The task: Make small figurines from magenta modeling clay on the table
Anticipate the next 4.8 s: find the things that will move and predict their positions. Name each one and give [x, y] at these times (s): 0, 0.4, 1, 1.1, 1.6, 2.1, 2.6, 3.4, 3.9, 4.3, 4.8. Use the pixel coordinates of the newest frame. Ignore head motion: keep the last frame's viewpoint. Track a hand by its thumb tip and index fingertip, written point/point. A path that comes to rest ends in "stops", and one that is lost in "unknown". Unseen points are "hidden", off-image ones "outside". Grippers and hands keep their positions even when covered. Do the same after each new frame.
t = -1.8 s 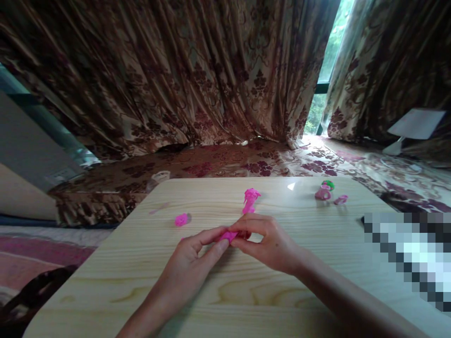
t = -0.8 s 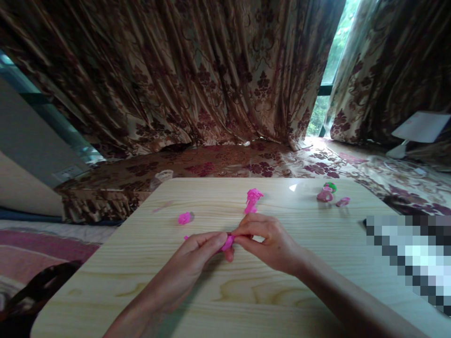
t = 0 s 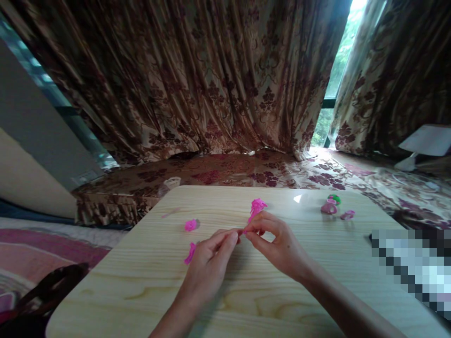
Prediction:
tiny bit of magenta clay: [241, 231] hidden hidden hidden hidden hidden hidden hidden [244, 225] [274, 197] [267, 203]
left hand: [236, 237]/[244, 234] [245, 229]/[247, 225] [214, 222]/[241, 216] [214, 222]/[240, 214] [211, 223]/[238, 213] [203, 218]/[229, 208] [220, 222]/[244, 212] [216, 221]/[240, 210] [218, 219]/[242, 210] [220, 170]/[222, 163] [261, 211]/[257, 187]
right hand: [251, 234]/[246, 236] [252, 234]/[238, 222] [233, 260]/[223, 233] [234, 262]/[223, 232] [234, 261]/[229, 226] [229, 276]/[223, 234] [233, 266]/[230, 227] [232, 267]/[229, 228] [253, 231]/[246, 224] [278, 203]/[273, 203] [273, 206]/[267, 205]

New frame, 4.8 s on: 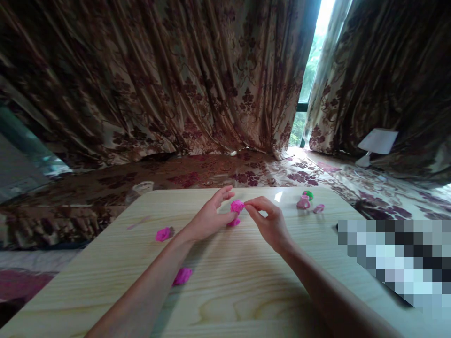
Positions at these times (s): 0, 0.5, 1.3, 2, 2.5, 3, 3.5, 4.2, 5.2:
right hand: [250, 207]/[244, 206] [247, 209]/[242, 208] [246, 210]/[242, 210] [249, 215]/[240, 207] [250, 215]/[242, 212] [251, 216]/[240, 210] [248, 213]/[243, 210] stops

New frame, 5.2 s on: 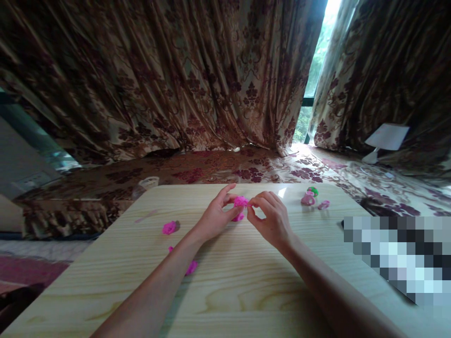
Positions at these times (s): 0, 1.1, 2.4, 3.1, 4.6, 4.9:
tiny bit of magenta clay: hidden hidden hidden [254, 201] [239, 215] hidden
left hand: [243, 207]/[237, 185] [241, 205]/[235, 184] [242, 205]/[236, 184] [243, 207]/[240, 190] [238, 216]/[240, 223] [224, 218]/[223, 224]
right hand: [252, 206]/[250, 207] [250, 215]/[240, 204] [255, 213]/[244, 200] [259, 206]/[253, 203] [244, 222]/[238, 220] [252, 215]/[250, 218]

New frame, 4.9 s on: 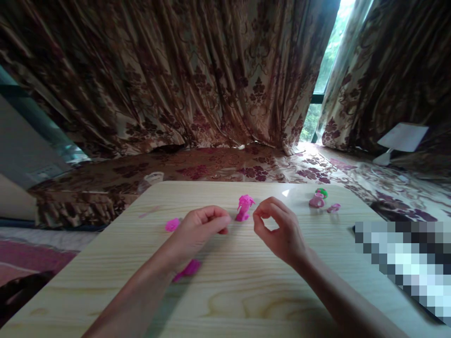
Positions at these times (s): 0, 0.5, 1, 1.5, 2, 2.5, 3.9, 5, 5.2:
tiny bit of magenta clay: hidden hidden hidden [265, 195] hidden hidden hidden [256, 204] [265, 198]
left hand: [229, 219]/[229, 225] [179, 258]/[181, 259] [176, 258]/[180, 249] [262, 188]/[266, 197] [248, 208]/[252, 204] [237, 197]/[252, 197] [232, 194]/[257, 189] [241, 197]/[264, 195] [231, 188]/[227, 174]
right hand: [259, 217]/[257, 220] [246, 227]/[242, 230] [249, 225]/[243, 226] [271, 201]/[266, 202] [259, 217]/[246, 201] [258, 216]/[245, 197] [263, 212]/[250, 197] [263, 207]/[258, 205] [269, 203]/[266, 200]

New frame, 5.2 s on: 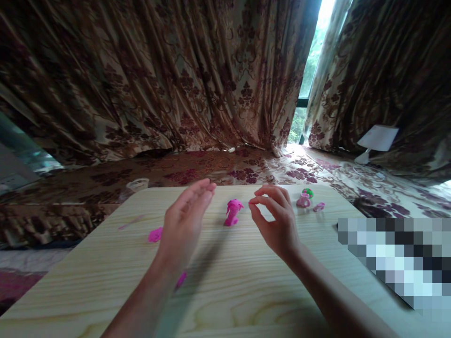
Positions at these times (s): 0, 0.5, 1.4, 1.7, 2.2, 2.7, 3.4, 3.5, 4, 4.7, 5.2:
tiny bit of magenta clay: [249, 203] [241, 206] [238, 206] [238, 205] [238, 205] [239, 205] [238, 205] [238, 205] hidden hidden hidden
left hand: [213, 195]/[211, 180] [238, 216]/[230, 187] [238, 216]/[229, 187] [237, 214]/[228, 188] [236, 212]/[227, 187] [236, 211]/[227, 188] [234, 212]/[227, 189] [234, 212]/[227, 189] [235, 213]/[227, 190] [186, 207]/[187, 196] [237, 219]/[224, 188]
right hand: [254, 207]/[250, 205] [246, 210]/[242, 208] [244, 209]/[239, 208] [243, 209]/[239, 206] [245, 214]/[236, 209] [246, 214]/[235, 208] [251, 213]/[237, 203] [251, 213]/[238, 204] [248, 215]/[234, 204] [260, 209]/[252, 201] [238, 221]/[236, 217]

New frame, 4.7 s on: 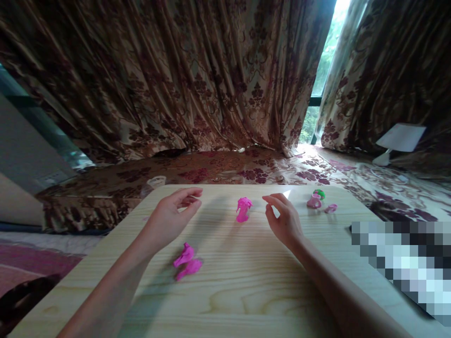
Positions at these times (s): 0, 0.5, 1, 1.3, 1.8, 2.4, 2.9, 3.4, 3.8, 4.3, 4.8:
elongated lump of magenta clay: [189, 269] [189, 269] [189, 269] [189, 269] [189, 269] [189, 269] [191, 270] [246, 236] [245, 235] [241, 233] [238, 226]
left hand: [202, 202]/[203, 192] [248, 216]/[236, 186] [242, 213]/[232, 188] [245, 215]/[234, 188] [218, 210]/[215, 188] [186, 248]/[191, 246] [197, 272]/[196, 279] [246, 226]/[246, 248] [241, 234]/[242, 250] [241, 234]/[243, 250] [235, 227]/[240, 228]
right hand: [270, 207]/[262, 199] [248, 218]/[247, 214] [247, 217]/[246, 216] [248, 217]/[245, 216] [258, 219]/[254, 215] [243, 241]/[238, 247] [240, 244]/[235, 251] [248, 238]/[244, 239] [245, 238]/[244, 243] [246, 238]/[239, 235] [242, 234]/[236, 229]

